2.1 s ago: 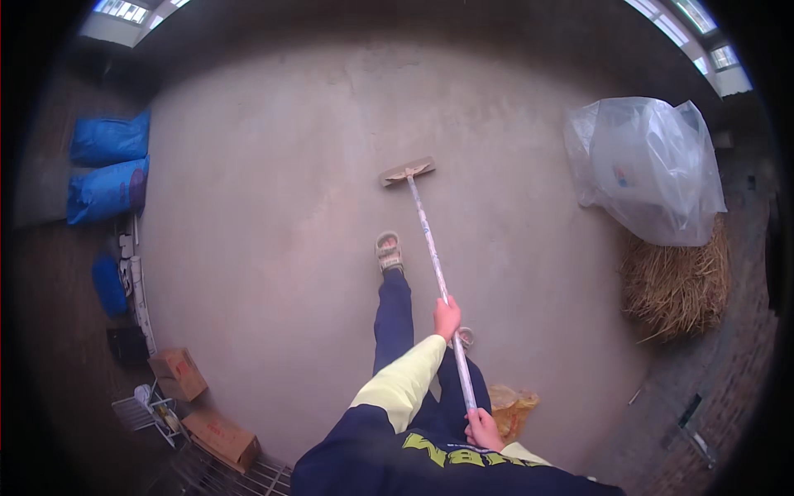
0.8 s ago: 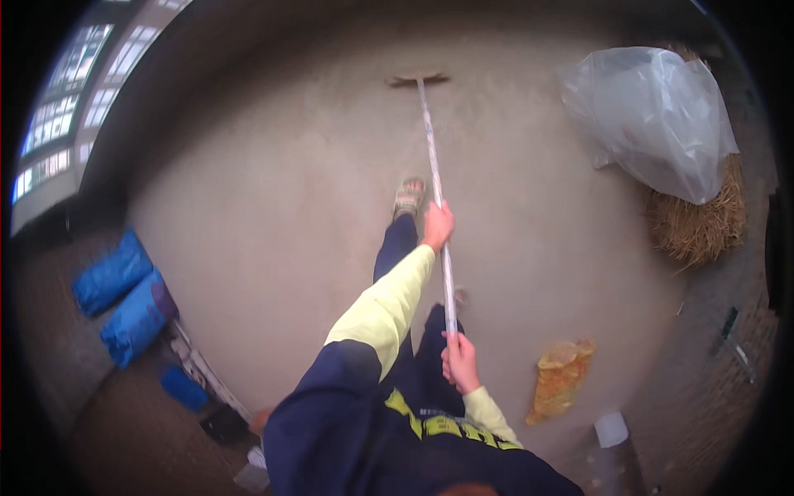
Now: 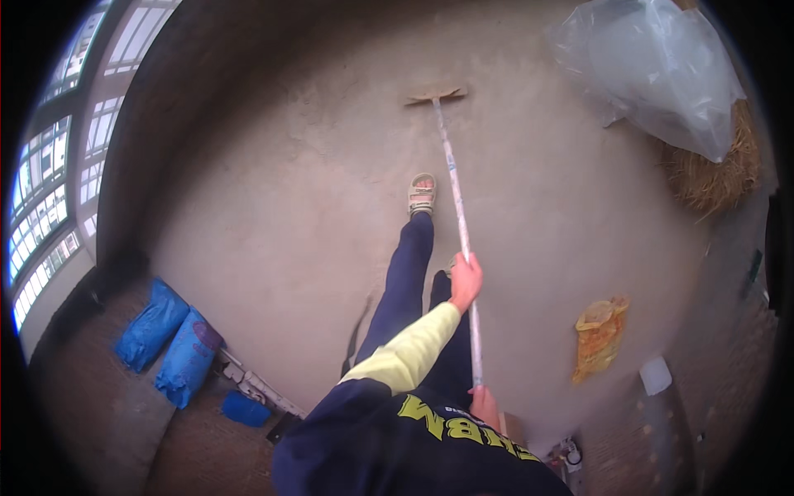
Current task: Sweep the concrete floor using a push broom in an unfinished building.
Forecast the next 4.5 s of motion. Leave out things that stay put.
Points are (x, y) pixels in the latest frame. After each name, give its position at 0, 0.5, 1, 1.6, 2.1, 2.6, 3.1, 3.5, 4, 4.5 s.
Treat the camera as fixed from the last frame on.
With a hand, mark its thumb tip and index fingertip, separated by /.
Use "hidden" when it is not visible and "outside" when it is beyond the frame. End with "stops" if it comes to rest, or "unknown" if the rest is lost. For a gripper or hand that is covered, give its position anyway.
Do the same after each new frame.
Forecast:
long-handled push broom: (463, 233) (444, 118) (413, 226) (418, 197) (414, 234) (318, 209) (358, 261) (342, 242) (243, 185) (291, 198)
left hand: (473, 257)/(469, 263) (444, 110)/(445, 128) (430, 234)/(431, 243) (414, 181)/(423, 196) (431, 241)/(430, 248) (337, 196)/(346, 203) (377, 264)/(385, 271) (354, 265)/(364, 275) (266, 172)/(274, 179) (316, 193)/(328, 199)
right hand: (480, 390)/(473, 396) (459, 260)/(457, 276) (476, 369)/(467, 369) (471, 313)/(466, 320) (467, 367)/(464, 372) (394, 333)/(393, 330) (433, 378)/(433, 380) (416, 380)/(417, 384) (298, 256)/(306, 273) (358, 309)/(375, 320)

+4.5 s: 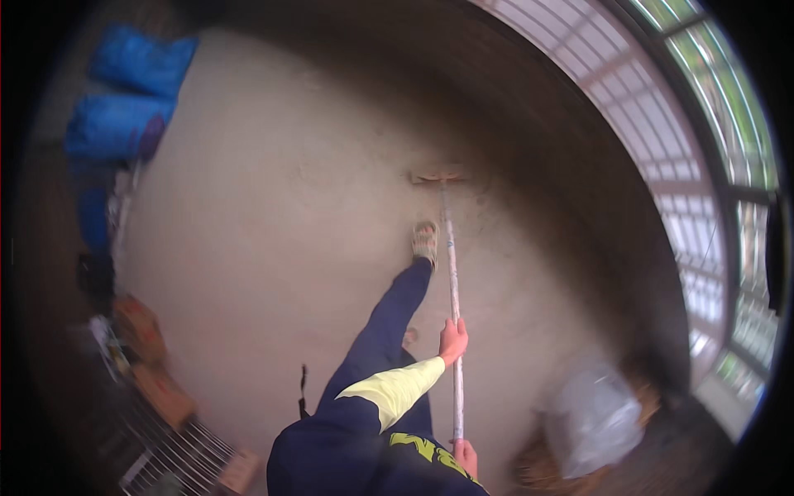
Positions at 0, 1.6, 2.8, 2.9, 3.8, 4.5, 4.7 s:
long-handled push broom: (455, 300) outside outside outside outside outside outside
left hand: (461, 312)/(457, 320) (234, 90)/(244, 94) outside outside outside (250, 7)/(247, 8) (307, 23)/(305, 27)
right hand: (460, 434)/(452, 440) outside outside outside outside outside outside

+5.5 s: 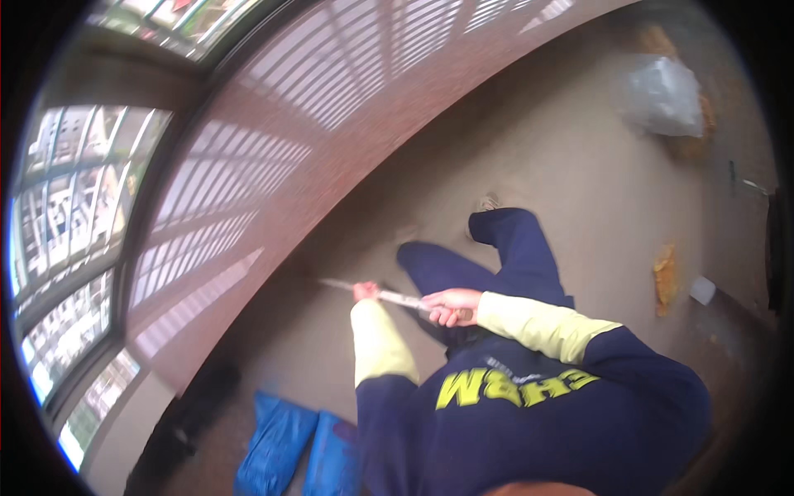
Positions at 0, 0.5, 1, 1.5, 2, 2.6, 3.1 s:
long-handled push broom: (370, 293) (630, 138) (589, 154) (669, 91) (687, 72) (677, 41) (701, 136)
left hand: (355, 271)/(360, 269) (607, 134)/(611, 138) (549, 155)/(554, 160) (644, 92)/(644, 95) (678, 80)/(680, 88) (668, 46)/(662, 45) (691, 141)/(687, 138)
right hand: (426, 302)/(425, 305) (699, 166)/(687, 165) (658, 152)/(652, 158) (717, 105)/(714, 110) (723, 116)/(719, 118) (694, 55)/(692, 61) (713, 143)/(710, 148)

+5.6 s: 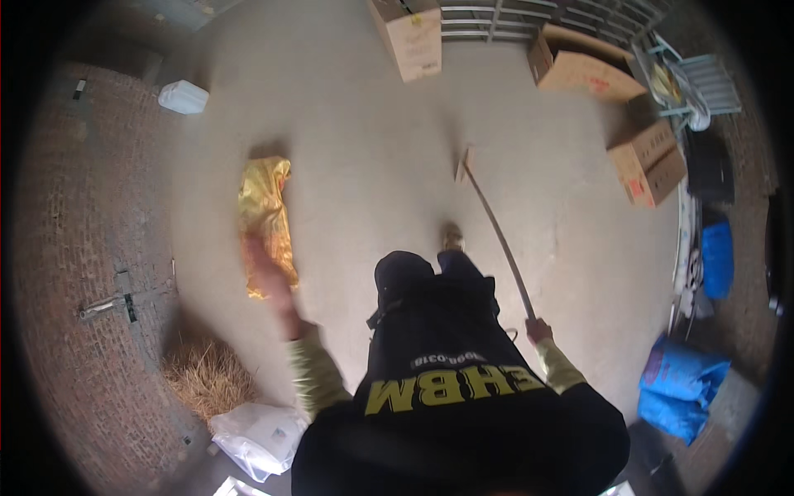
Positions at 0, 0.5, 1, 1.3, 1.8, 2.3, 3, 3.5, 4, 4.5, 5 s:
long-handled push broom: (499, 232) (435, 137) (384, 126) (412, 134) (426, 182) (420, 207) (420, 216) (407, 256) (390, 269) (402, 232) (389, 224)
left hand: (257, 322)/(252, 305) (380, 231)/(384, 236) (388, 129)/(396, 123) (415, 136)/(419, 129) (431, 165)/(437, 157) (423, 194)/(431, 188) (414, 218)/(421, 212) (406, 257)/(413, 248) (388, 266)/(395, 259) (398, 226)/(404, 217) (389, 224)/(395, 213)
right hand: (525, 325)/(531, 327) (515, 163)/(530, 174) (447, 59)/(433, 62) (443, 45)/(433, 53) (447, 88)/(453, 85) (437, 115)/(444, 101) (440, 124)/(448, 112) (428, 168)/(437, 156) (397, 179)/(405, 166) (383, 135)/(385, 121) (359, 129)/(364, 120)

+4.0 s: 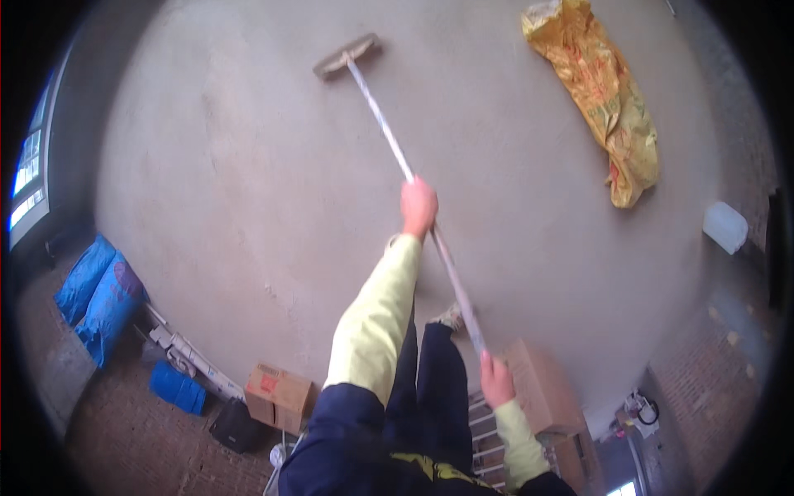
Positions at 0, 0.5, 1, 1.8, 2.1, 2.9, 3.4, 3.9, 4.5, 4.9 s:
long-handled push broom: (416, 190) (438, 258) (465, 268) (449, 199) (374, 73) outside (351, 24) outside outside outside
left hand: (424, 183)/(421, 196) (450, 256)/(450, 265) (465, 257)/(466, 271) (454, 193)/(452, 209) (365, 61)/(374, 81) outside/(340, 10) (366, 30)/(373, 44) outside outside (469, 2)/(465, 23)
right hand: (488, 366)/(485, 376) (528, 401)/(532, 408) (559, 412)/(554, 424) (533, 408)/(531, 417) (473, 220)/(473, 244) (407, 64)/(410, 90) (467, 84)/(482, 120) (506, 59)/(522, 88) outside (641, 92)/(644, 135)

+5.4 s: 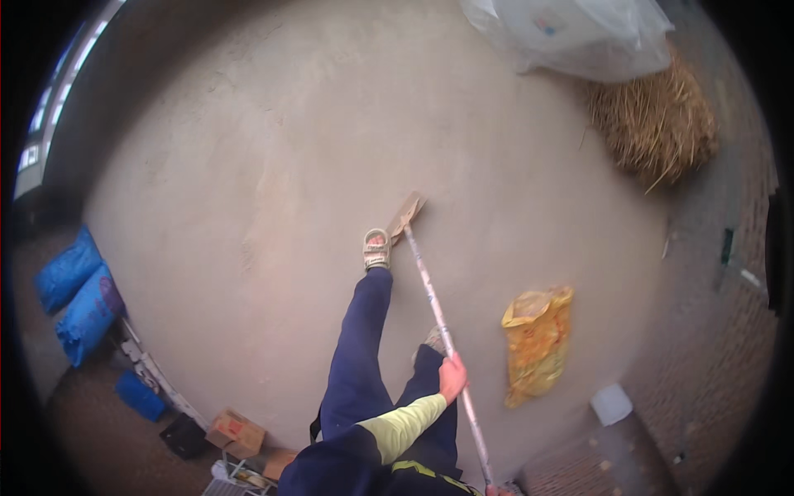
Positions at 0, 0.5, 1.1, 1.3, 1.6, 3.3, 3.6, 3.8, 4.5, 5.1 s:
long-handled push broom: (447, 337) (439, 253) (437, 150) (287, 184) (186, 265) (132, 291) (159, 298) (143, 315) (158, 358) (155, 358)
left hand: (461, 354)/(461, 366) (456, 285)/(457, 301) (439, 163)/(439, 176) (314, 176)/(325, 187) (231, 304)/(244, 302) (133, 374)/(137, 372) (146, 375)/(150, 374) (128, 373)/(131, 372) (137, 385)/(140, 385) (128, 385)/(131, 384)
right hand: (503, 472)/(505, 484) (523, 425)/(520, 451) (541, 305)/(547, 341) (398, 294)/(420, 324) (258, 310)/(287, 322) (134, 347)/(143, 353) (182, 377)/(193, 384) (158, 387)/(170, 397) (180, 411)/(192, 414) (180, 405)/(192, 410)

